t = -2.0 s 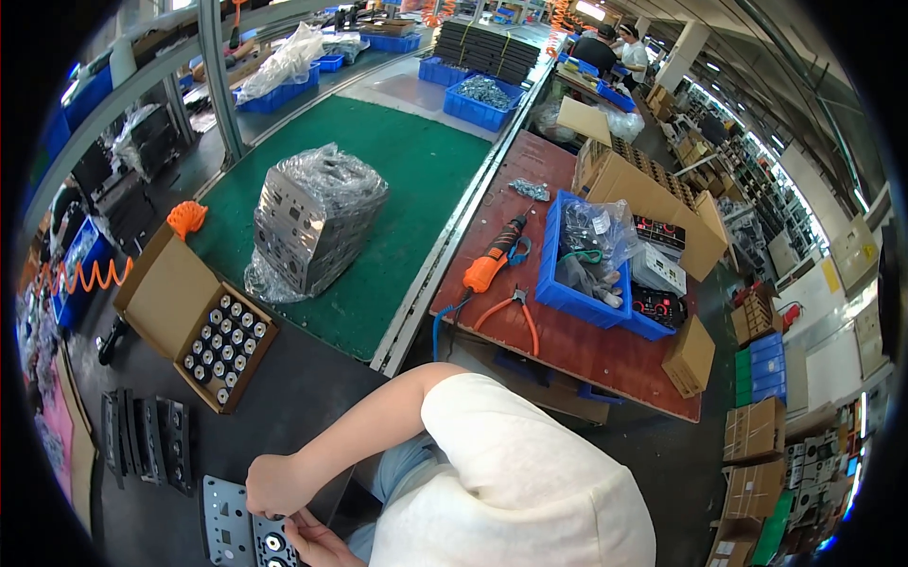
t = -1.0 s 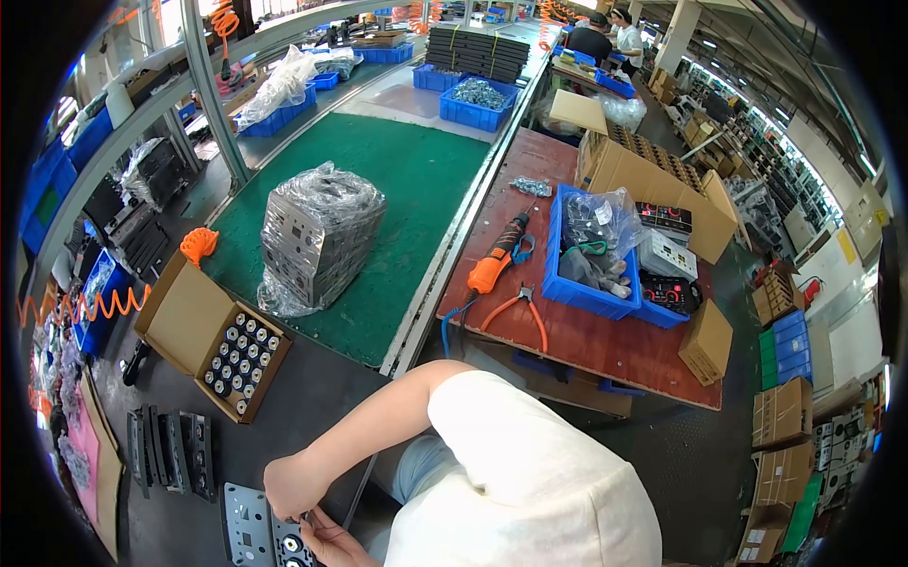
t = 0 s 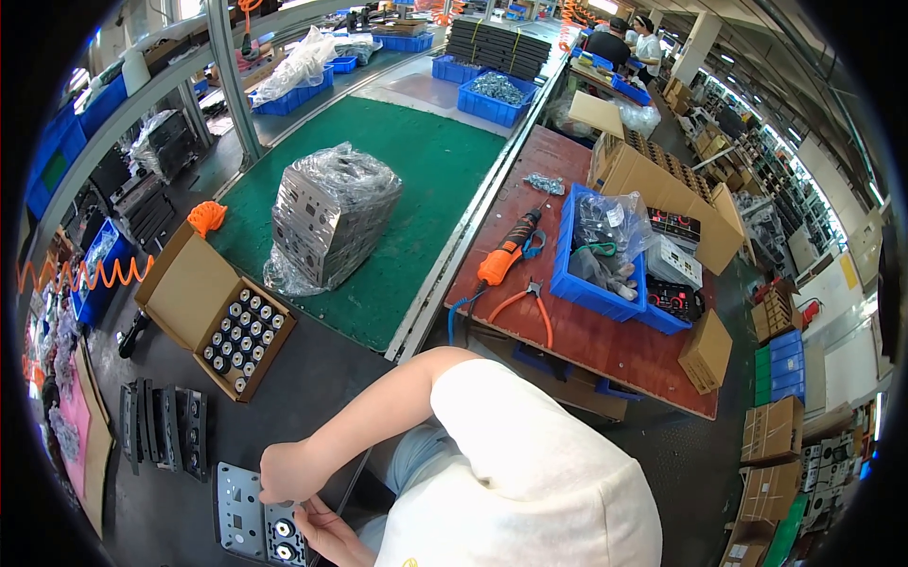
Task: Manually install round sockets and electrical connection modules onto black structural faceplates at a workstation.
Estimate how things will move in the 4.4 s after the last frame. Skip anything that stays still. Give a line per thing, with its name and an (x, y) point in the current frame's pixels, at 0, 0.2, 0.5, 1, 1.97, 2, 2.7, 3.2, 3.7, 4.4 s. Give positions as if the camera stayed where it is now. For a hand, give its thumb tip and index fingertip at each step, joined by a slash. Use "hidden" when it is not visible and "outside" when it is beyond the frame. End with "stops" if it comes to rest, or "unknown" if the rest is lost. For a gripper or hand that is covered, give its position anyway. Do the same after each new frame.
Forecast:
silver hex nut: hidden hidden hidden (277, 474) (288, 495) stops
left hand: (291, 509)/(293, 491) (293, 508)/(293, 491) (298, 517)/(297, 500) (306, 496)/(288, 486) stops
right hand: (288, 497)/(281, 489) (292, 500)/(286, 489) (295, 514)/(287, 504) (281, 471)/(268, 473) (297, 488)/(281, 491) (296, 488)/(280, 491) (294, 489)/(280, 491) (288, 488)/(273, 485) (290, 486)/(273, 478) (296, 488)/(286, 483)

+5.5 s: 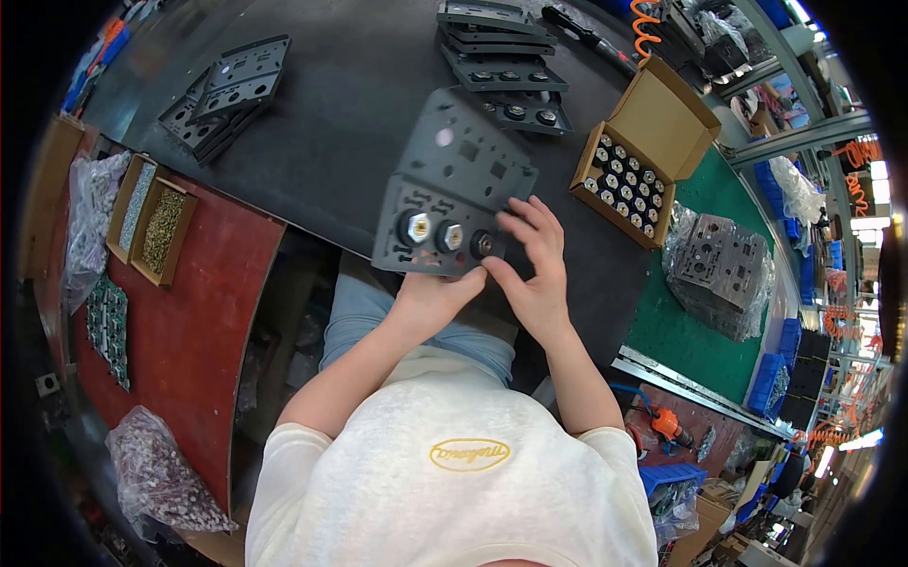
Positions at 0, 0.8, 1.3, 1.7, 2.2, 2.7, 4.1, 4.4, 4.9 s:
black faceplate: (454, 187) (579, 287) (556, 273) (538, 257) outside (470, 12) outside outside hidden
black faceplate: (244, 77) (244, 77) (244, 77) (244, 77) (244, 77) (255, 73) (480, 244) (492, 252) (495, 240)
round black and brass socket: hidden hidden hidden hidden hidden hidden (649, 192) (651, 187) (505, 230)
left hand: (478, 274)/(475, 246) (509, 311)/(510, 250) (491, 284)/(484, 239) (466, 270)/(462, 219) (361, 215)/(353, 178) (237, 116)/(240, 97) (440, 296)/(458, 264) (457, 304)/(466, 276) (470, 255)/(472, 235)
right hand: (486, 273)/(502, 227) (596, 335)/(597, 294) (578, 319)/(571, 280) (558, 314)/(550, 269) (554, 47)/(569, 23) (502, 14)/(497, 7) (642, 197)/(649, 191) (641, 198)/(658, 192) (528, 235)/(503, 211)

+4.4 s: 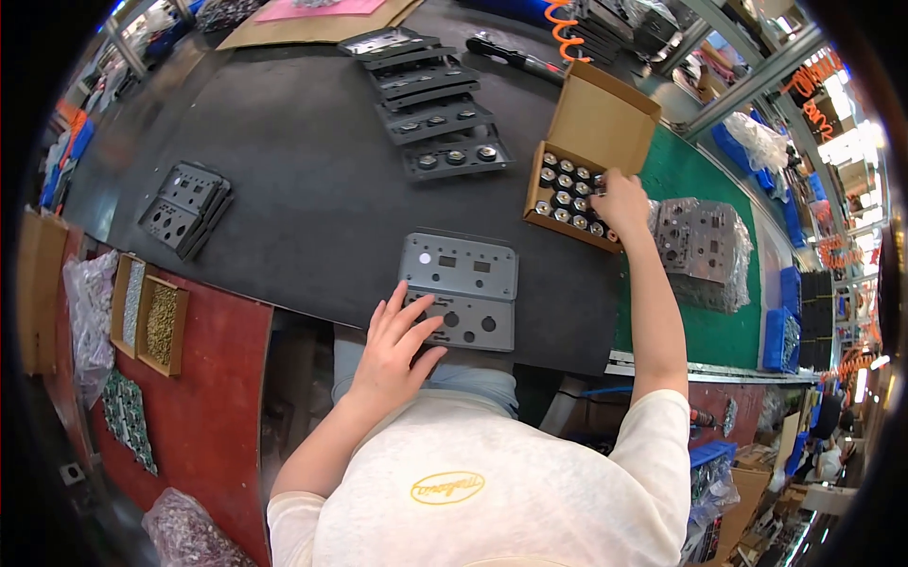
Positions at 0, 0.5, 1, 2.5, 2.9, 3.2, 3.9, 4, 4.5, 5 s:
black faceplate: (457, 292) (452, 283) (452, 283) (452, 283) (452, 283) (452, 287) (458, 299) (460, 298) (456, 293) (436, 270)
round black and brass socket: (600, 184) (457, 272) (438, 305) (429, 286) (427, 288) (376, 309) (430, 335) (433, 335) (429, 329) (424, 311)
black socket ring with hex nut: hidden hidden hidden hidden (449, 289) (471, 290) (487, 294) (485, 299) (464, 301) (421, 312)
left hand: (433, 349)/(434, 322) (427, 305)/(422, 288) (427, 322)/(421, 306) (426, 300)/(424, 285) (420, 302)/(418, 288) (369, 313)/(372, 304) (417, 340)/(430, 332) (416, 340)/(429, 331) (416, 335)/(427, 324) (418, 328)/(420, 310)
right hand: (593, 198)/(609, 187) (478, 272)/(452, 255) (460, 282)/(435, 293) (456, 280)/(436, 274) (459, 281)/(444, 273) (476, 284)/(465, 270) (493, 288)/(480, 275) (489, 295)/(477, 280) (464, 301)/(458, 288) (430, 306)/(424, 287)

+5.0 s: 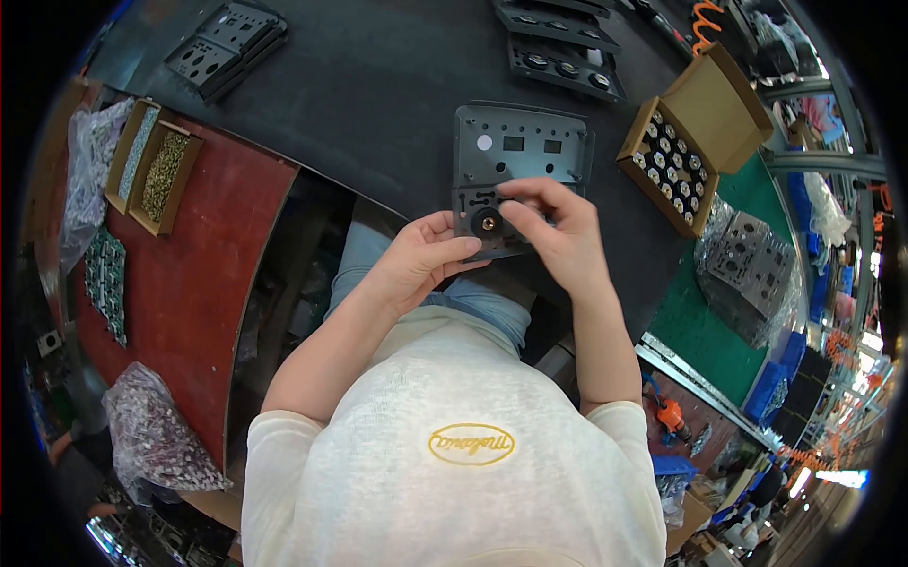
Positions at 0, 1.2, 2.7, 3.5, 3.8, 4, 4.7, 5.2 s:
black faceplate: (519, 181) (510, 170) (508, 172) (507, 172) (503, 175) (496, 169) (499, 157) (499, 157)
round black and brass socket: (487, 223) (484, 214) (482, 213) (476, 212) (463, 203) (451, 194) hidden hidden
black socket ring with hex nut: (487, 223) (524, 207) (483, 213) (476, 212) (463, 203) (451, 194) hidden hidden
round black and brass socket: hidden hidden hidden hidden (653, 130) (651, 128) (539, 179) (528, 193)
left hand: (475, 240)/(481, 219) (475, 234)/(480, 214) (474, 231)/(481, 213) (467, 228)/(476, 213) (450, 217)/(459, 211) (432, 203)/(435, 195) (492, 202)/(498, 179) (515, 209)/(516, 189)
right hand: (500, 220)/(499, 196) (527, 202)/(515, 183) (528, 240)/(510, 214) (497, 225)/(493, 203) (644, 139)/(654, 126) (645, 136)/(656, 123) (563, 187)/(533, 157) (551, 195)/(525, 177)

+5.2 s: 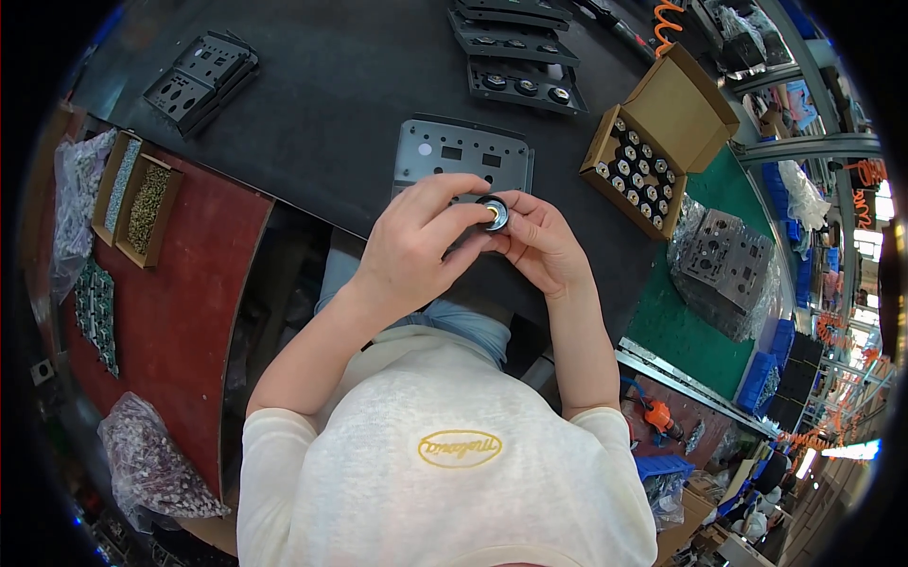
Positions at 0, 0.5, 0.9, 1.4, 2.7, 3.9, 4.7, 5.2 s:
black faceplate: (463, 179) (463, 179) (463, 179) (463, 179) (494, 178) (468, 187) (456, 189) (453, 187)
round black and brass socket: hidden hidden hidden hidden (476, 213) (433, 219) (429, 233) (427, 231)
black socket ring with hex nut: hidden hidden hidden hidden (478, 213) (433, 219) (429, 233) (427, 231)
round black and brass socket: (491, 214) (478, 195) (471, 191) (474, 194) (439, 225) (470, 224) stops
black socket ring with hex nut: hidden hidden hidden hidden (528, 208) (500, 223) (466, 225) (504, 216)
left hand: (479, 231)/(477, 212) (469, 219)/(468, 198) (462, 209)/(463, 190) (468, 211)/(470, 192) (415, 226)/(438, 228) (421, 201)/(451, 208) (437, 269)/(460, 222) (435, 267)/(462, 221)
right hand: (514, 215)/(489, 198) (500, 208)/(494, 186) (504, 206)/(494, 178) (505, 199)/(483, 183) (538, 200)/(524, 182) (493, 224)/(490, 183) (477, 235)/(477, 209) (488, 227)/(480, 202)

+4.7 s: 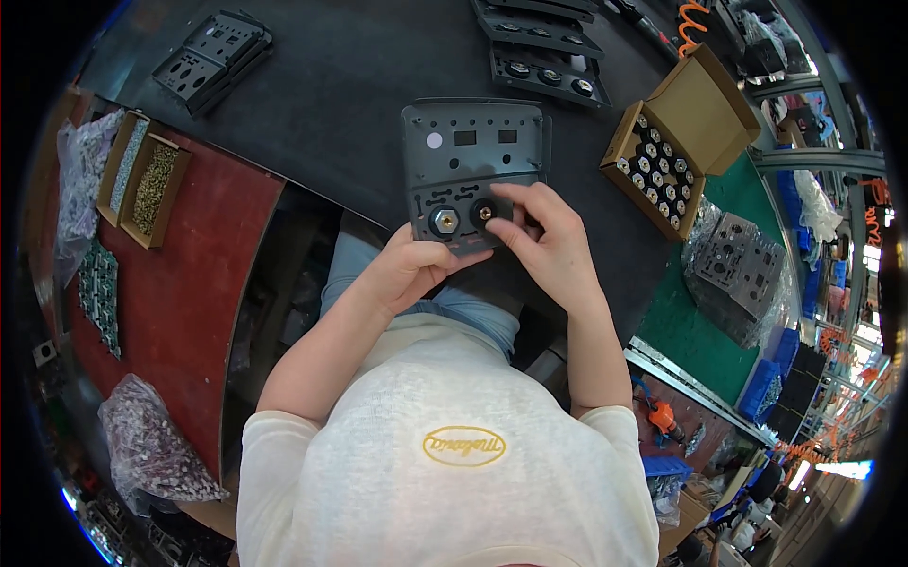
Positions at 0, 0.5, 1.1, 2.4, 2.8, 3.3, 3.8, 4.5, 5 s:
round black and brass socket: (445, 221) (444, 218) (442, 216) (442, 215) (436, 217) (442, 204) (422, 177) stops
black socket ring with hex nut: (445, 221) (444, 218) (442, 216) (442, 215) (436, 217) (442, 204) (422, 177) stops
round black and brass socket: (484, 214) (481, 211) (476, 208) (480, 207) (474, 211) (480, 213) (460, 194) (460, 194) hidden
black socket ring with hex nut: (484, 214) (521, 206) (477, 208) (480, 207) (474, 211) (480, 213) (460, 194) (460, 194) hidden
round black and brass socket: hidden hidden hidden hidden hidden (643, 127) (645, 144) (620, 180) (512, 220)
left hand: (452, 258)/(478, 210) (450, 256)/(479, 210) (452, 249)/(473, 206) (448, 253)/(478, 204) (440, 256)/(467, 206) (440, 214)/(453, 207) (392, 176)/(382, 148) (455, 210)/(464, 181) (488, 241)/(497, 231)
right hand: (495, 225)/(496, 198) (506, 217)/(499, 191) (490, 226)/(482, 198) (491, 239)/(504, 220) (487, 223)/(481, 200) (632, 128)/(642, 116) (645, 141)/(649, 130) (611, 185)/(632, 162) (513, 246)/(517, 200)

